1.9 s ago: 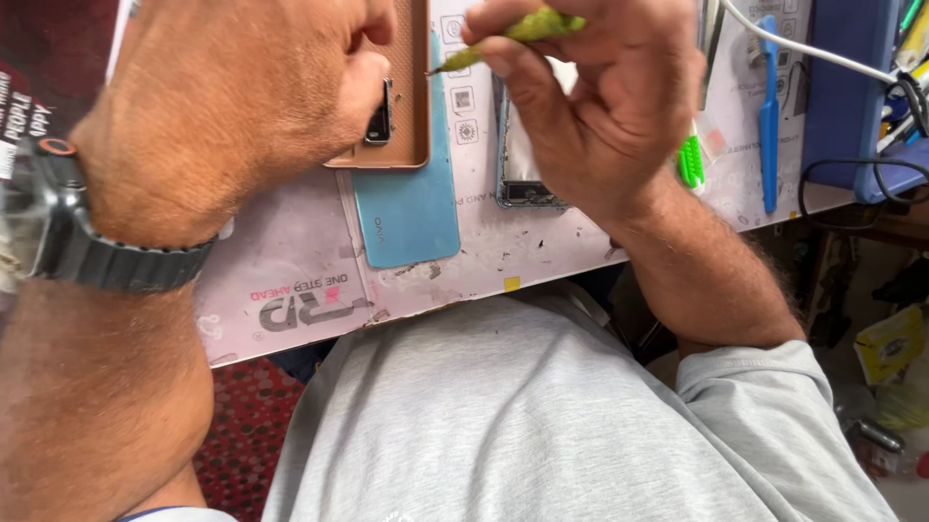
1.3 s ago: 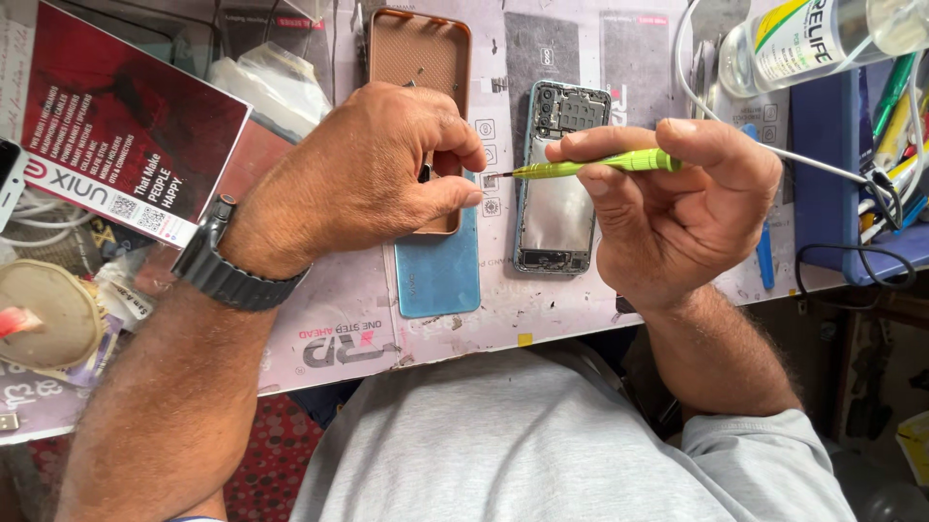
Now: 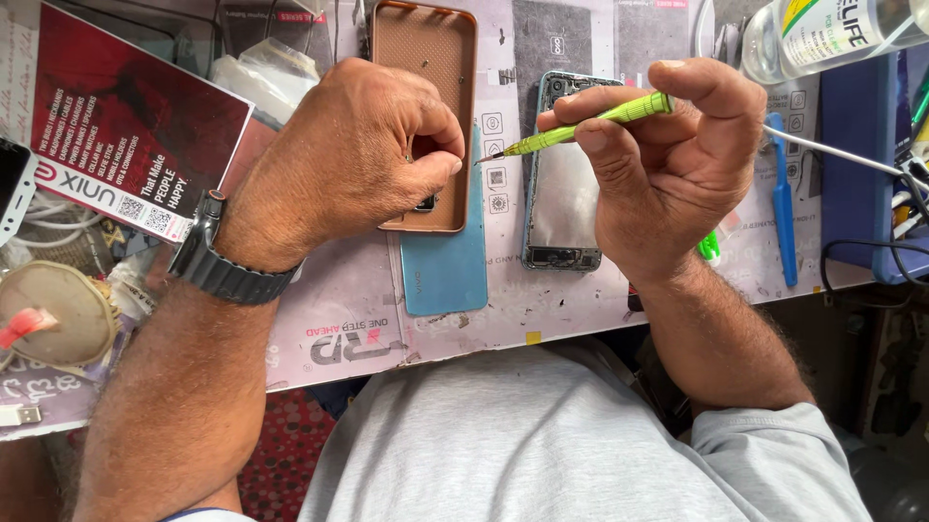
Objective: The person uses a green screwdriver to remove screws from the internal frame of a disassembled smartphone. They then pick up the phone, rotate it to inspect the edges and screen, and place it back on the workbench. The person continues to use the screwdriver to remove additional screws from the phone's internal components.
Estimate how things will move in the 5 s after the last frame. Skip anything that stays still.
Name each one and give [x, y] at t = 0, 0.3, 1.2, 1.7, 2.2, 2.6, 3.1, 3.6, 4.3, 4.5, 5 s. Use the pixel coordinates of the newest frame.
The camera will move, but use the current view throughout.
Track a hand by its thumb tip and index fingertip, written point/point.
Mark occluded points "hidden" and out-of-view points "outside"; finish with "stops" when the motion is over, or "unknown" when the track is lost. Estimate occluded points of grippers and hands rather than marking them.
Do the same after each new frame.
green screwdriver: [581, 129] [573, 119] [603, 120] [603, 118] [664, 99] [701, 62] [659, 40] [631, 36] [620, 43] stops
left hand: [453, 156]/[453, 151] [458, 168]/[463, 146] [474, 165]/[466, 159] [479, 166]/[470, 159] [495, 210]/[502, 127] [528, 274]/[546, 177] [535, 262]/[538, 220] [536, 268]/[540, 223] [535, 272]/[540, 227] [534, 257]/[542, 213] [525, 254]/[541, 207]
right hand: [600, 129]/[664, 75] [590, 119]/[654, 63] [617, 136]/[691, 77] [608, 131]/[688, 80] [649, 138]/[741, 83] [682, 110]/[748, 61] [654, 110]/[708, 46] [642, 107]/[687, 39] [632, 111]/[672, 44] [632, 109]/[672, 42] [643, 101]/[686, 37]

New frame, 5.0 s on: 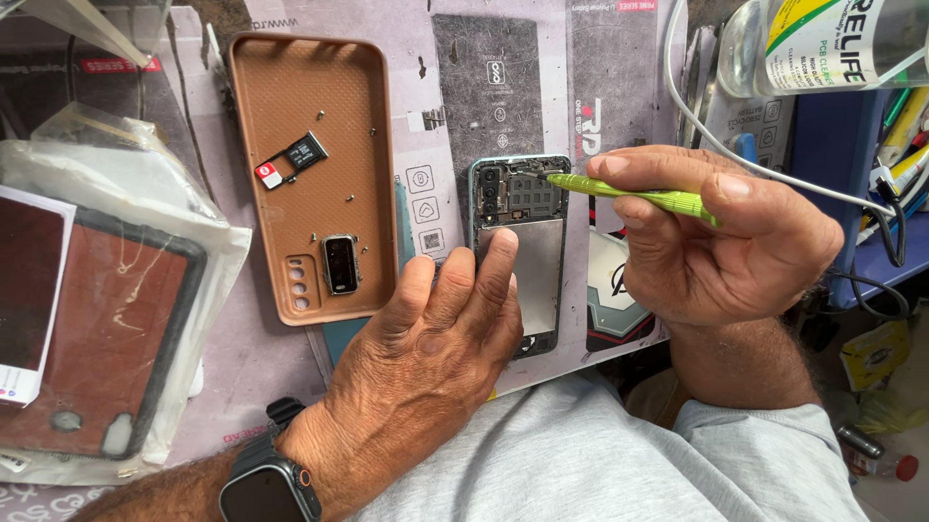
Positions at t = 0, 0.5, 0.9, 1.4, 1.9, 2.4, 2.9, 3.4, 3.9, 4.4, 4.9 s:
green screwdriver: [627, 194] [649, 205] [644, 210] [698, 301] [492, 295] [476, 259] [371, 207] [385, 216] stops
black camera lens cover: [341, 264] [341, 264] [341, 264] [341, 264] [341, 264] [341, 264] [341, 264] [353, 296] [368, 334] [516, 228] [504, 204]
left hand: [483, 340]/[501, 280] [478, 331]/[504, 279] [480, 345]/[503, 278] [346, 266]/[322, 270] [395, 285]/[359, 251] [312, 229]/[300, 212] [348, 313]/[307, 264] [350, 311]/[325, 274] [365, 351]/[352, 327] [391, 296]/[386, 272] [439, 292]/[451, 281]
right hand: [637, 208]/[713, 158] [649, 215]/[733, 165] [658, 220]/[744, 179] [710, 275]/[819, 260] [498, 255]/[571, 208] [474, 199]/[528, 168] [358, 130]/[367, 111] [503, 208]/[532, 193] [472, 325]/[469, 301] [512, 239]/[508, 207] [504, 200]/[505, 173]

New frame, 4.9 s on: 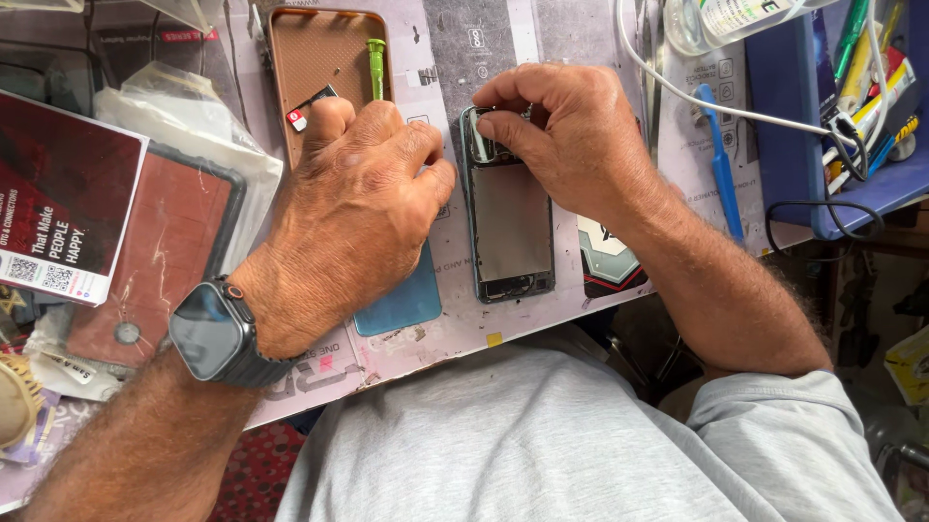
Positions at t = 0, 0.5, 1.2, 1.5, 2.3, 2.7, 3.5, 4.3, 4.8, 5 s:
green screwdriver: [377, 84] [377, 84] [377, 84] [377, 84] [379, 113] [382, 134] [411, 131] [423, 147] [459, 137] [498, 111]
black camera lens cover: [486, 136] [488, 138] [495, 139] [415, 299] [389, 294] stops
left hand: [428, 188]/[439, 181] [406, 158]/[424, 144] [373, 134]/[400, 122] [305, 100]/[345, 86] [388, 199]/[339, 146] [400, 209]/[339, 153] [337, 162]/[315, 151] [356, 171]/[357, 145] [385, 172]/[375, 167] [394, 170]/[374, 166]
right hand: [483, 124]/[481, 102] [494, 123]/[498, 108] [507, 121]/[506, 108] [429, 271]/[422, 258] [390, 159]/[370, 52] [380, 144]/[385, 67] [433, 103]/[459, 78] [451, 129]/[479, 102] [481, 133]/[522, 83] [515, 113]/[583, 32]

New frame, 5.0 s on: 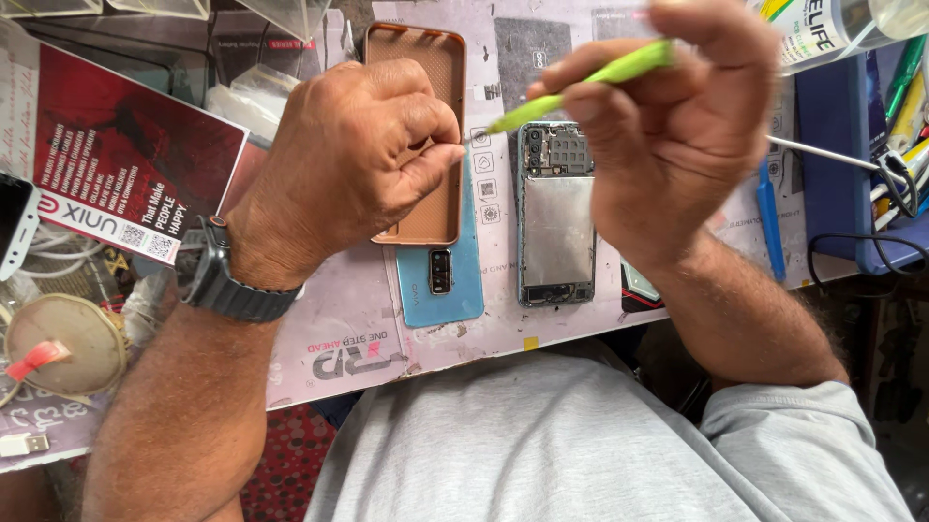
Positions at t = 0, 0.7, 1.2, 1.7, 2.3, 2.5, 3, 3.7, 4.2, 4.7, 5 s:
green screwdriver: [581, 90] [637, 135] [632, 131] [633, 126] [668, 137] [677, 130] [665, 119] [646, 111] [643, 109] [617, 121] [605, 114]
left hand: [465, 150]/[446, 146] [495, 180]/[468, 169] [496, 179]/[468, 170] [500, 175]/[471, 173] [502, 203]/[492, 158] [508, 253]/[521, 180] [508, 283]/[519, 191] [512, 284]/[518, 190] [511, 283]/[517, 191] [504, 276]/[520, 189] [499, 270]/[522, 188]
right hand: [593, 96]/[667, 22] [627, 166]/[734, 101] [623, 157]/[723, 93] [616, 146]/[719, 90] [654, 158]/[757, 110] [664, 150]/[752, 108] [654, 132]/[728, 100] [644, 120]/[709, 92] [642, 118]/[708, 91] [600, 147]/[637, 104] [574, 150]/[606, 108]

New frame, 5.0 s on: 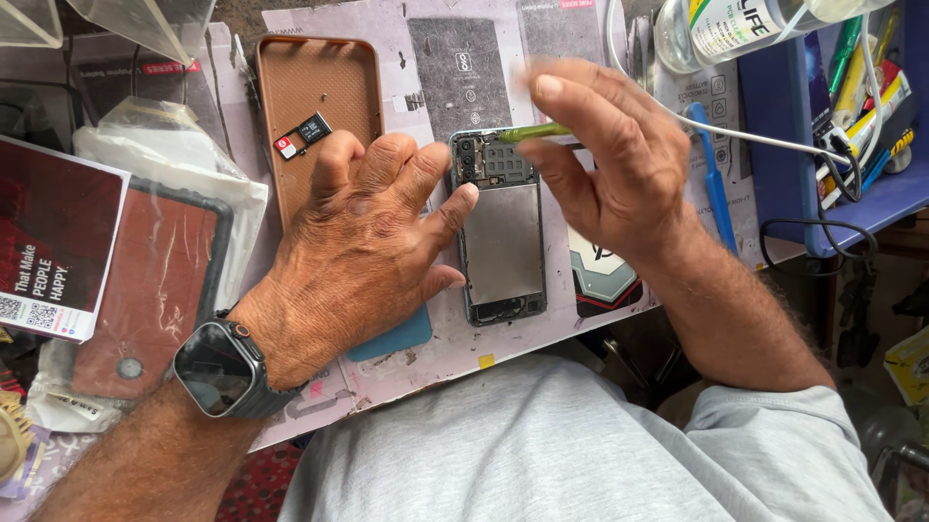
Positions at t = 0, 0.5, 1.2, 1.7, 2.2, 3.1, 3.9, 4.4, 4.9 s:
green screwdriver: [534, 130] [520, 130] [527, 135] [540, 121] [540, 124] [532, 133] [522, 123] [324, 172] [479, 108]
left hand: [453, 284]/[466, 194] [466, 305]/[461, 201] [501, 355]/[480, 240] [503, 359]/[479, 242] [502, 367]/[479, 245] [497, 360]/[476, 235] [504, 356]/[473, 231] [514, 374]/[460, 357] [382, 219]/[367, 196]
right hand: [514, 154]/[542, 108] [531, 140]/[542, 104] [516, 136]/[514, 96] [526, 128]/[538, 81] [505, 133]/[515, 95] [507, 132]/[523, 89] [503, 133]/[531, 48] [324, 175]/[302, 106] [473, 117]/[504, 11]

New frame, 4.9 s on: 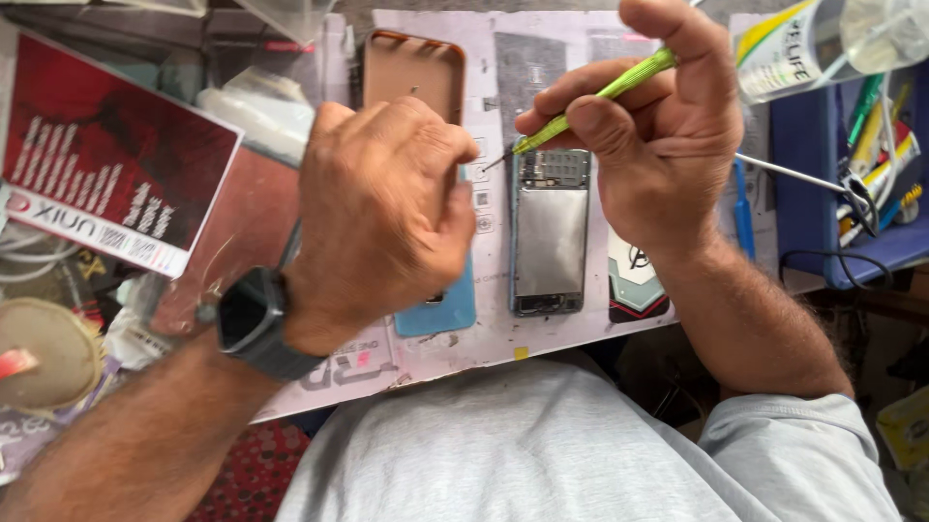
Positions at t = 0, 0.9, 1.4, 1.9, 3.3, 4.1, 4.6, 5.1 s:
green screwdriver: [588, 104] [635, 121] [619, 138] [619, 143] [611, 163] [645, 148] [636, 144] [629, 155]
left hand: [473, 193]/[473, 166] [511, 193]/[494, 197] [515, 196]/[487, 207] [509, 198]/[481, 209] [507, 195]/[481, 193] [515, 301]/[532, 233] [522, 269]/[534, 224] [518, 268]/[532, 225]
right hand: [581, 111]/[631, 23] [650, 113]/[692, 21] [620, 148]/[679, 50] [613, 157]/[674, 67] [597, 177]/[670, 96] [622, 164]/[661, 97] [621, 162]/[665, 93] [612, 178]/[642, 103]

